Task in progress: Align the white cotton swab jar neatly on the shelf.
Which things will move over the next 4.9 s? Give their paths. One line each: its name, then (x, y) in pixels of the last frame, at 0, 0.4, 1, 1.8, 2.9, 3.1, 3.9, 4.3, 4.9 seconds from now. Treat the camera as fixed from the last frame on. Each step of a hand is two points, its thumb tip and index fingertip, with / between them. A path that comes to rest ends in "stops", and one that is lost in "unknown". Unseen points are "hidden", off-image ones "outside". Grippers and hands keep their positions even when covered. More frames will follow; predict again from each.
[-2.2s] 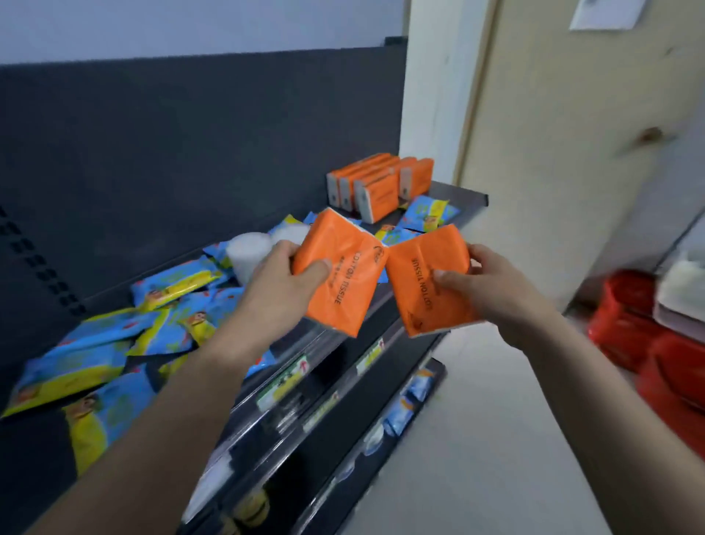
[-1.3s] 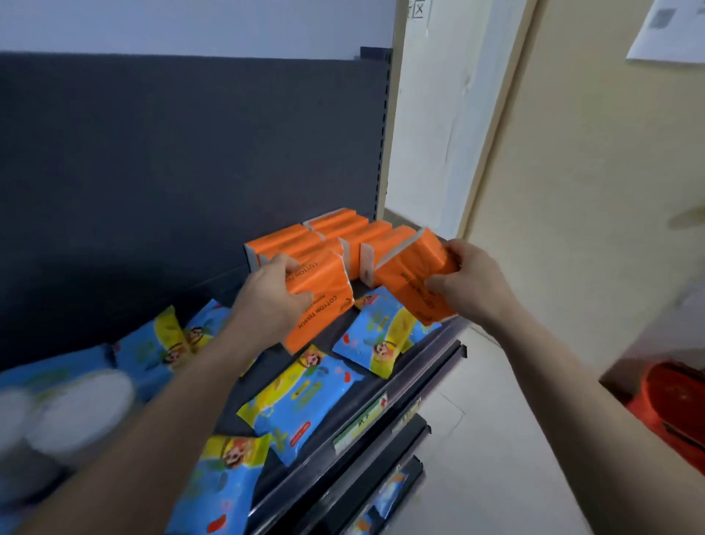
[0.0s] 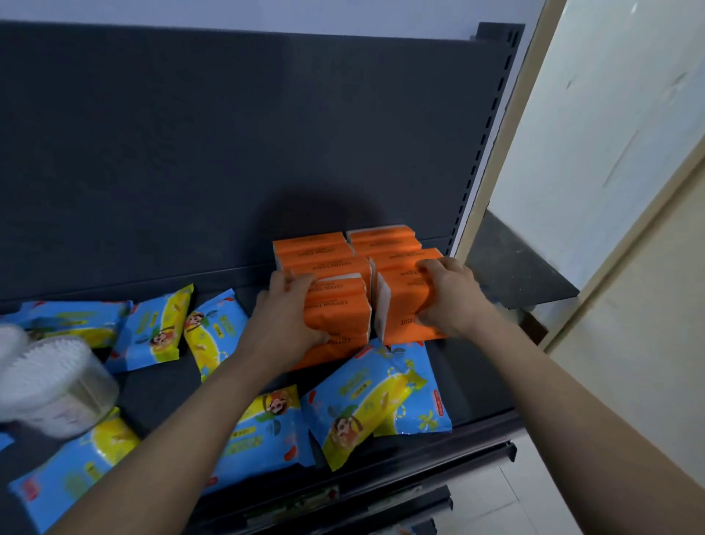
orange tissue pack: (332, 320) (335, 326) (323, 333) (323, 333) (323, 333) hidden hidden hidden hidden
orange tissue pack: (413, 304) (414, 306) (432, 315) (432, 315) hidden hidden hidden hidden hidden
blue and yellow wipes pack: (358, 402) (358, 402) (358, 397) (336, 383) outside outside hidden hidden outside
blue and yellow wipes pack: (416, 395) (416, 395) (416, 395) (432, 400) outside outside outside outside outside
left hand: (332, 335)/(315, 271) (342, 354)/(315, 276) (375, 409)/(345, 381) (347, 375)/(334, 376) outside unknown
right hand: (415, 321)/(420, 260) (415, 332)/(423, 260) (396, 368)/(420, 372) (427, 365)/(430, 363) outside outside outside outside outside

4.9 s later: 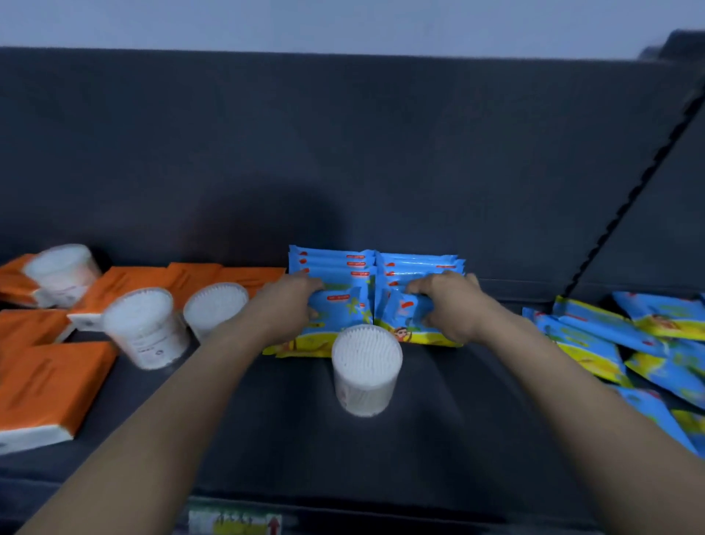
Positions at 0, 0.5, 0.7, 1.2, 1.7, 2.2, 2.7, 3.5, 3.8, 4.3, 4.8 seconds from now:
blue and yellow wipes pack: (325, 320) (313, 349) (326, 327) (336, 307) (338, 308) (330, 311) stops
orange tissue pack: outside outside outside outside outside outside outside outside outside outside (223, 249)
orange tissue pack: (46, 392) (46, 392) (46, 392) (46, 392) (46, 392) (46, 392) (46, 392) (75, 389) (82, 388) (3, 337) (359, 262)
left hand: (316, 311)/(323, 283) (323, 346)/(324, 298) (331, 330)/(324, 298) (329, 308)/(326, 269) (327, 316)/(325, 265) (254, 284)/(260, 262) (40, 355)/(49, 333) outside outside outside (188, 222)/(133, 159)
right hand: (425, 309)/(397, 283) (417, 304)/(400, 275) (419, 307)/(400, 276) (417, 303)/(401, 269) (410, 311)/(401, 267) (334, 271)/(330, 249) (121, 306)/(117, 281) (5, 404)/(30, 322) (14, 399)/(51, 339) outside (351, 233)/(373, 216)

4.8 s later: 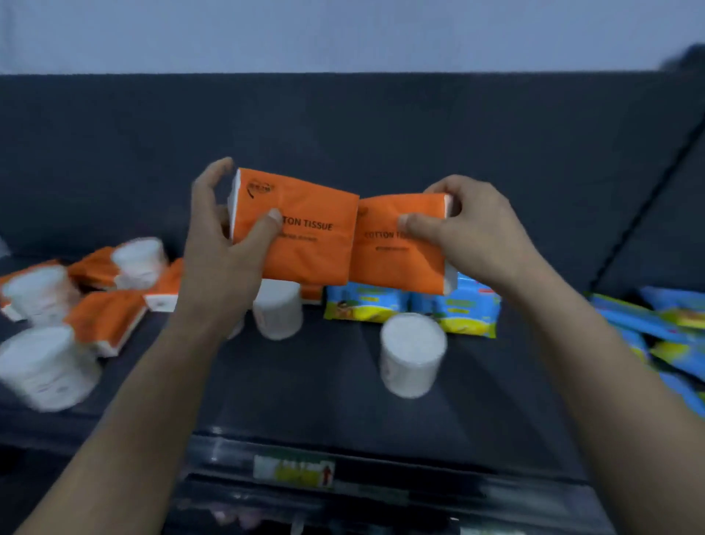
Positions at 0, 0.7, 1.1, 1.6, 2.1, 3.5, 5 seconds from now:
orange tissue pack: (295, 228) outside outside outside outside outside outside
orange tissue pack: (401, 243) outside outside outside outside outside outside
left hand: (271, 206)/(233, 157) outside outside outside outside outside outside
right hand: (397, 216)/(415, 203) outside outside unknown

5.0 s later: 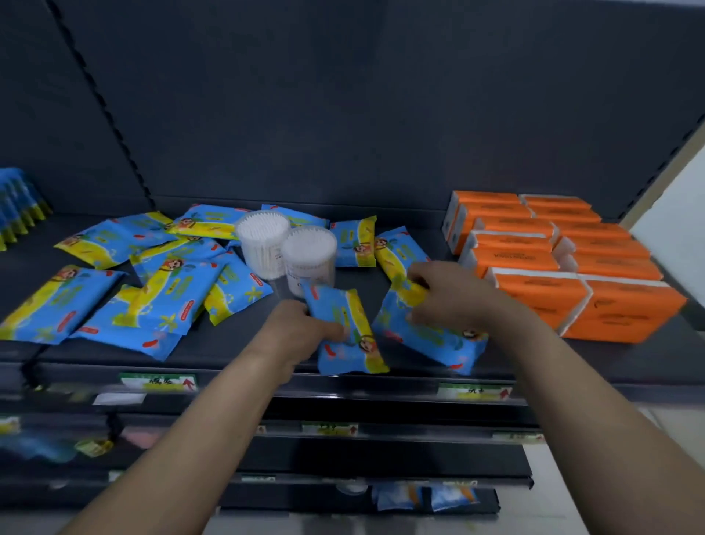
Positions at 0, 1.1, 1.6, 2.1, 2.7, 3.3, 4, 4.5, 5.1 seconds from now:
blue and yellow wipes pack: (345, 329) outside outside outside outside outside outside stops
blue and yellow wipes pack: (430, 325) outside outside outside outside outside stops
blue and yellow wipes pack: (108, 242) (108, 242) (108, 242) (108, 242) (108, 242) (108, 242) (108, 242) (108, 242) (93, 246)
left hand: (348, 336)/(342, 328) outside outside outside outside outside outside (72, 237)/(93, 222) (81, 256)/(93, 225)
right hand: (407, 314)/(412, 293) outside outside outside outside outside outside/(29, 226) (40, 290)/(113, 265) (33, 285)/(80, 288)

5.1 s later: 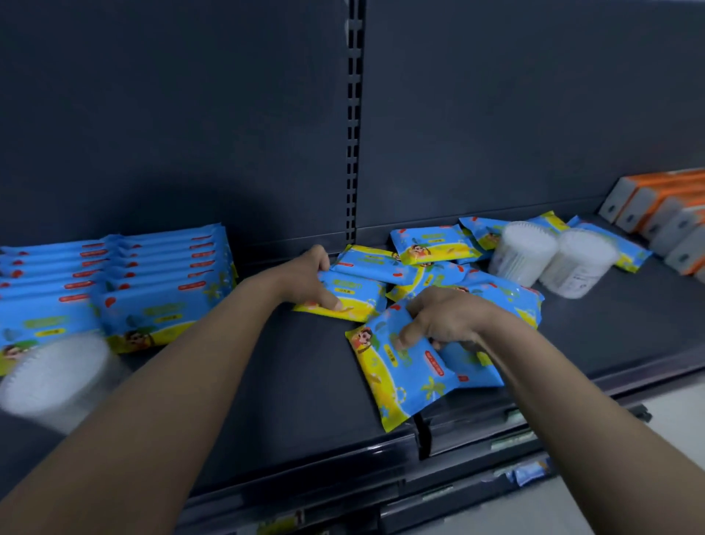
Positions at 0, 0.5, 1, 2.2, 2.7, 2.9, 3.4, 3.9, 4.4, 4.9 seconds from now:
blue and yellow wipes pack: (344, 296) (266, 266) outside (36, 338) (26, 344) (11, 350) stops
blue and yellow wipes pack: (401, 365) (368, 296) (119, 277) (161, 320) (153, 322) (170, 327) stops
blue and yellow wipes pack: (474, 366) (474, 366) (474, 366) (474, 366) (474, 366) (474, 366) (474, 366) (474, 366) (473, 363) (467, 338)
blue and yellow wipes pack: (504, 298) (504, 298) (504, 298) (504, 298) (504, 298) (504, 298) (504, 298) (504, 298) (478, 320) (521, 275)
left hand: (344, 309)/(326, 273) (257, 268)/(246, 254) outside (35, 347)/outside (14, 338)/(0, 296) outside (193, 274)/(205, 266) (444, 308)/(448, 298) (457, 353)/(437, 320) (463, 351)/(437, 310)
right hand: (385, 349)/(407, 341) (364, 286)/(366, 278) (138, 289)/(137, 267) (150, 311)/(141, 280) (163, 301)/(152, 274) (157, 297)/(158, 269) (307, 302)/(314, 274) (495, 305)/(500, 277) (474, 314)/(501, 302) (516, 267)/(522, 258)

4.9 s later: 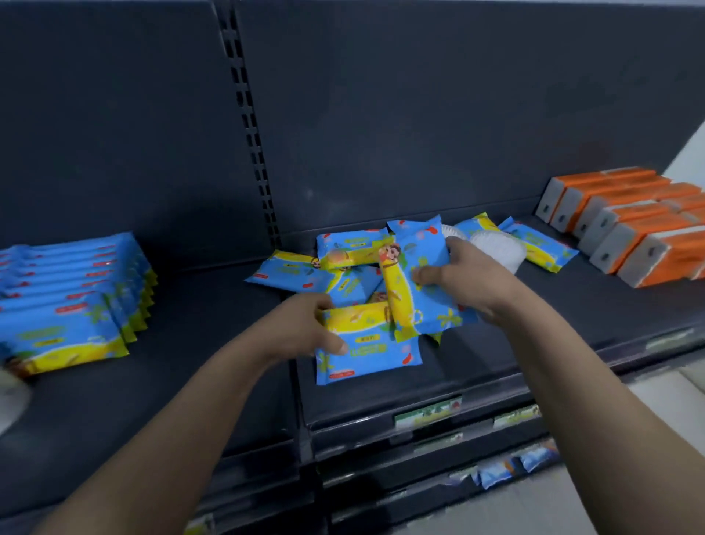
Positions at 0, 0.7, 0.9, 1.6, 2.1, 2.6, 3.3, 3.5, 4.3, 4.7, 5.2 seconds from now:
blue and yellow wipes pack: (367, 342) (93, 369) outside outside outside outside outside outside outside hidden hidden
blue and yellow wipes pack: (421, 278) (230, 272) (91, 298) outside outside (46, 349) (50, 342) (50, 341) (63, 368) stops
left hand: (351, 356)/(339, 315) (24, 351)/(27, 343) outside outside outside outside outside outside outside (284, 304)/(289, 291) (312, 279)/(307, 267)
right hand: (408, 271)/(419, 262) (217, 274)/(226, 245) (73, 302)/(94, 265) outside (1, 303)/outside (44, 341)/(21, 330) (35, 334)/(39, 294) (33, 334)/(37, 293) (131, 314)/(150, 283) (370, 305)/(379, 277) (392, 300)/(409, 277)

